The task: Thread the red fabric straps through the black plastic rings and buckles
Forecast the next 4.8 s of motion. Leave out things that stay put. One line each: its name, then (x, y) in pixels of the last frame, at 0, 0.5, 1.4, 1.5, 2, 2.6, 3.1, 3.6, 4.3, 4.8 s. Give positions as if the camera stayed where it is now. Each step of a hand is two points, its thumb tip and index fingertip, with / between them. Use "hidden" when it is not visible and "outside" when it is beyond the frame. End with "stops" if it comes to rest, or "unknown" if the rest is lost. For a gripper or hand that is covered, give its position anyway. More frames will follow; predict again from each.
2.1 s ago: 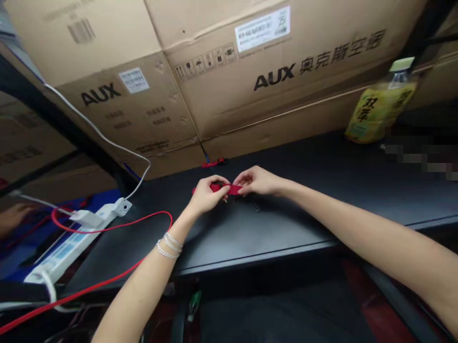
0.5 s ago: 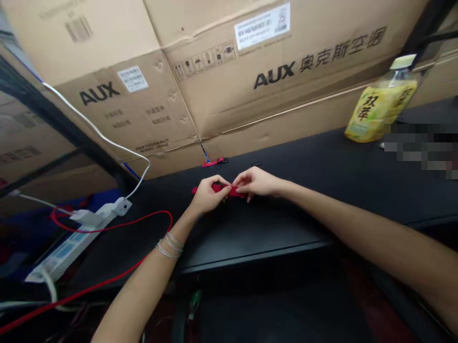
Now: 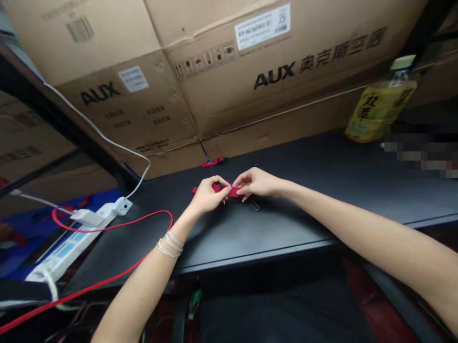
short red strap with black buckle: (231, 191) (231, 190) (232, 184) stops
left hand: (233, 188)/(229, 189) (234, 185)/(230, 187) (233, 187)/(227, 182) (234, 187)/(227, 183) (230, 185)/(224, 184) (233, 191)/(227, 178) (235, 193)/(225, 183) (231, 189)/(222, 181) stops
right hand: (236, 196)/(231, 192) (234, 198)/(231, 194) (241, 182)/(239, 184) (241, 181)/(239, 184) (238, 184)/(237, 187) (241, 183)/(240, 185) (241, 184)/(242, 184) (241, 181)/(241, 181) (241, 182)/(236, 180) (241, 183)/(235, 182)

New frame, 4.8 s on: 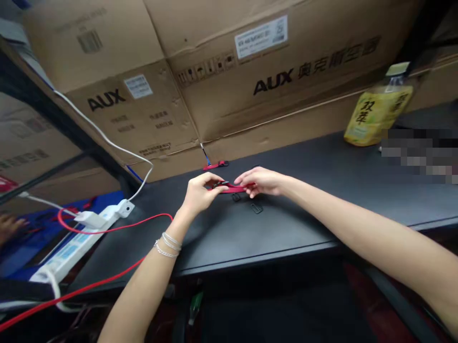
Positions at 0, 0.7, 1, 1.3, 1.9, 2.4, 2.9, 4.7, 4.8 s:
short red strap with black buckle: (233, 189) (234, 189) (235, 194) (238, 202) (239, 201) (241, 204) (238, 205) stops
long red fabric strap: hidden hidden hidden (224, 190) (224, 190) (224, 190) (226, 189) (220, 178) (223, 177)
left hand: (228, 187)/(224, 183) (232, 193)/(231, 189) (234, 204)/(234, 198) (234, 217)/(234, 208) (233, 215)/(236, 209) (225, 209)/(232, 206) (222, 201)/(226, 198) unknown
right hand: (241, 186)/(235, 185) (241, 184)/(237, 182) (241, 189)/(234, 186) (241, 195)/(233, 192) (244, 180)/(239, 179) (244, 184)/(241, 183) (245, 189)/(241, 186) (239, 185)/(236, 182) (238, 186)/(235, 183)

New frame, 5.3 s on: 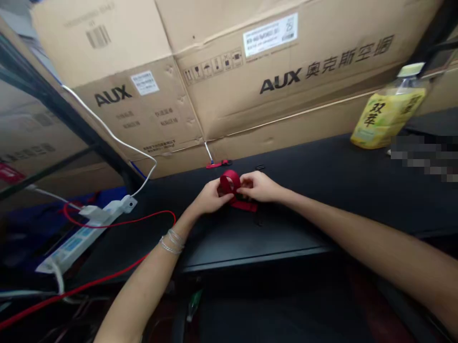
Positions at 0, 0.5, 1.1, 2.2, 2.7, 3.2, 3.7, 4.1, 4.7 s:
black plastic ring: (239, 196) (239, 196) (242, 193) (237, 185) stops
left hand: (236, 196)/(236, 186) (230, 189)/(230, 188) (229, 184)/(226, 183) unknown
right hand: (238, 191)/(238, 192) (242, 198)/(237, 192) (246, 196)/(242, 192) (240, 188)/(238, 184) (241, 187)/(236, 180) (239, 188)/(237, 181) (240, 186)/(238, 181) (237, 188)/(237, 183) (239, 185)/(240, 181)

